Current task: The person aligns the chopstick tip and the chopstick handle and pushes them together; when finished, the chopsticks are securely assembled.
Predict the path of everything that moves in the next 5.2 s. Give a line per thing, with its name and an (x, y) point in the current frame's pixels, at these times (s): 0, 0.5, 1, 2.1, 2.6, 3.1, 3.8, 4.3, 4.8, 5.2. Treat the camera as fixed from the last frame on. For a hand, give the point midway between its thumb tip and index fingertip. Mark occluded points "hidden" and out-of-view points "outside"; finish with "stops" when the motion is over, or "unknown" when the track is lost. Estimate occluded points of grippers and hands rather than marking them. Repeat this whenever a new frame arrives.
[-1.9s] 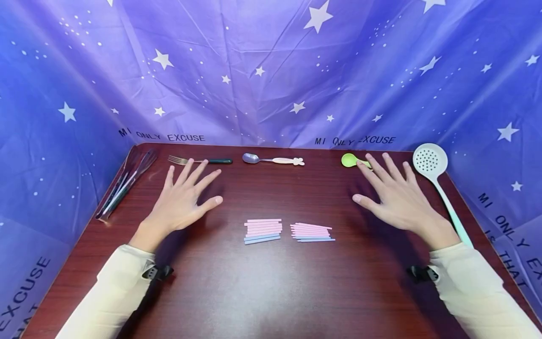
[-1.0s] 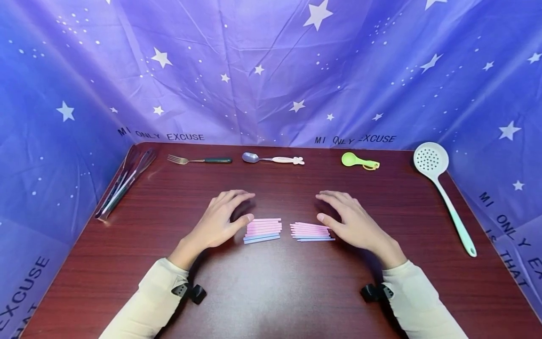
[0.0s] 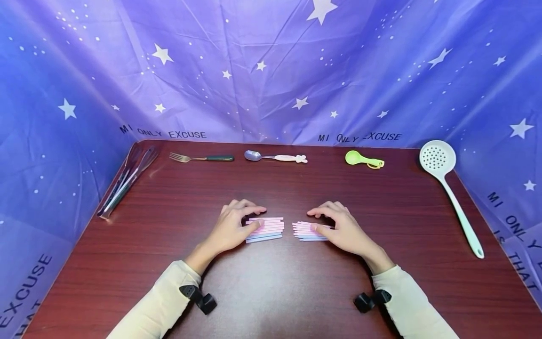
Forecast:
pink chopstick tip: (314, 223) (314, 223) (315, 224) (317, 221) (311, 211) (308, 211) (306, 213) stops
left hand: (268, 217) (269, 222) (268, 222) (268, 219) (273, 211) (275, 211) (277, 213) (277, 215) stops
right hand: (314, 222) (313, 226) (314, 227) (316, 223) (308, 213) (305, 212) (304, 215) stops

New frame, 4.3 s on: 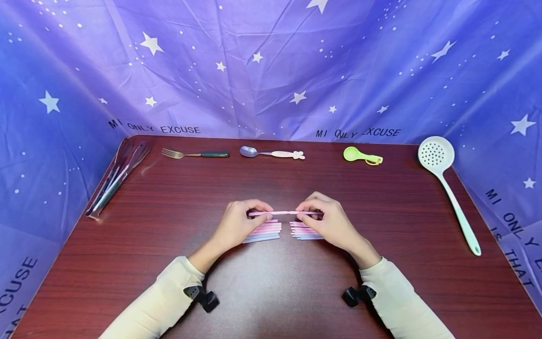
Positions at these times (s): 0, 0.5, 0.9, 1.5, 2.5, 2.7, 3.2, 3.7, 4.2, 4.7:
pink chopstick handle: (268, 213) (266, 213) (267, 213) (269, 215) (273, 216) (273, 216) (264, 210) (231, 196) (205, 182) (201, 180)
pink chopstick tip: (303, 213) (302, 214) (303, 214) (302, 215) (304, 216) (304, 216) (302, 211) (268, 195) (239, 174) (232, 172)
left hand: (275, 214) (276, 216) (276, 216) (277, 218) (279, 219) (279, 219) (266, 214) (230, 199) (204, 184) (200, 180)
right hand: (301, 215) (299, 217) (299, 217) (299, 219) (297, 220) (298, 220) (303, 216) (312, 209) (315, 218) (312, 225)

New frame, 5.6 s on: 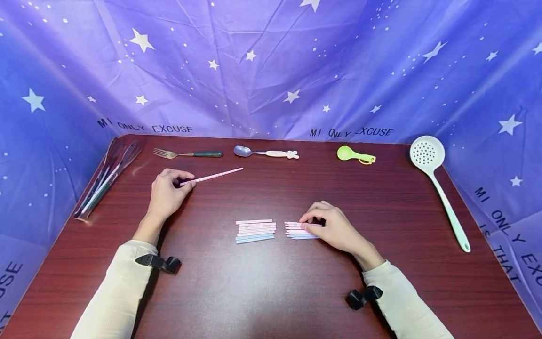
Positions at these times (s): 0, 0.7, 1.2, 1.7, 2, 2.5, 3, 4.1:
pink chopstick tip: (302, 223) (302, 223) (302, 223) (302, 223) (306, 224) (307, 224) (307, 224) (304, 210)
left hand: (195, 179) (247, 209) (259, 223) (260, 225) (260, 225) (260, 225) (260, 225) (264, 214)
right hand: (305, 226) (305, 226) (305, 226) (306, 226) (306, 226) (306, 226) (307, 226) (301, 216)

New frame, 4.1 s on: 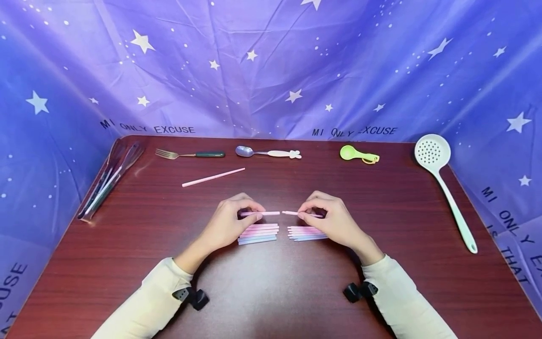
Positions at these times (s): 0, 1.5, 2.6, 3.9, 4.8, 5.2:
left hand: (266, 215) (268, 218) (270, 219) (271, 219) (269, 221) (253, 221)

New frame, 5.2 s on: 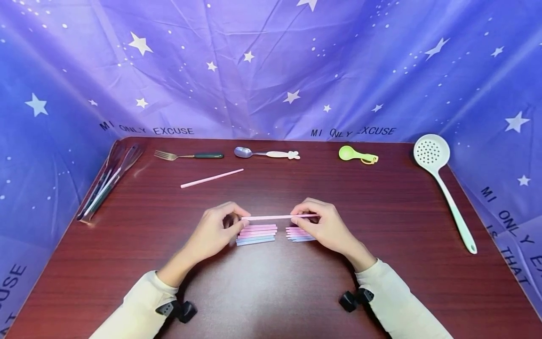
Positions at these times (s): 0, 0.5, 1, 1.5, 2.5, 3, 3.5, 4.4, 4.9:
pink chopstick handle: (259, 218) (220, 200) (202, 191) (202, 188) (199, 188) stops
pink chopstick tip: (298, 216) (257, 196) (233, 182) (232, 178) stops
left hand: (251, 222) (208, 204) (189, 195) (189, 193) (186, 191) (229, 207) (261, 227) (261, 231) (267, 221)
right hand: (295, 220) (301, 216) (301, 228) (301, 229) (301, 231) (302, 232) (302, 231) (302, 230) (302, 227)

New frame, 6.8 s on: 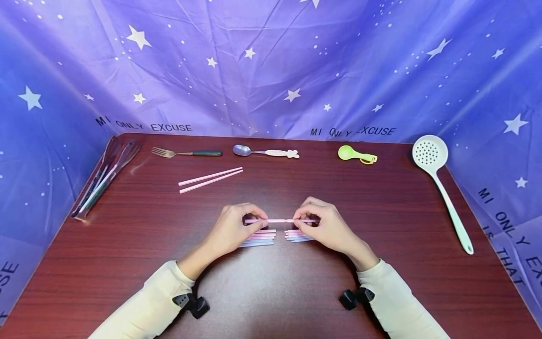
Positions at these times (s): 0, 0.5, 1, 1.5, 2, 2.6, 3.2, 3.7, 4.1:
pink chopstick handle: (264, 220) (265, 220) (264, 219) (263, 219) (262, 219) (263, 221) (263, 220) (244, 215) (216, 199)
pink chopstick tip: (301, 221) (301, 220) (300, 219) (299, 218) (298, 219) (298, 219) (299, 218) (284, 216) (251, 192)
left hand: (271, 223) (271, 224) (271, 223) (271, 222) (271, 222) (272, 223) (268, 223) (232, 218) (203, 204)

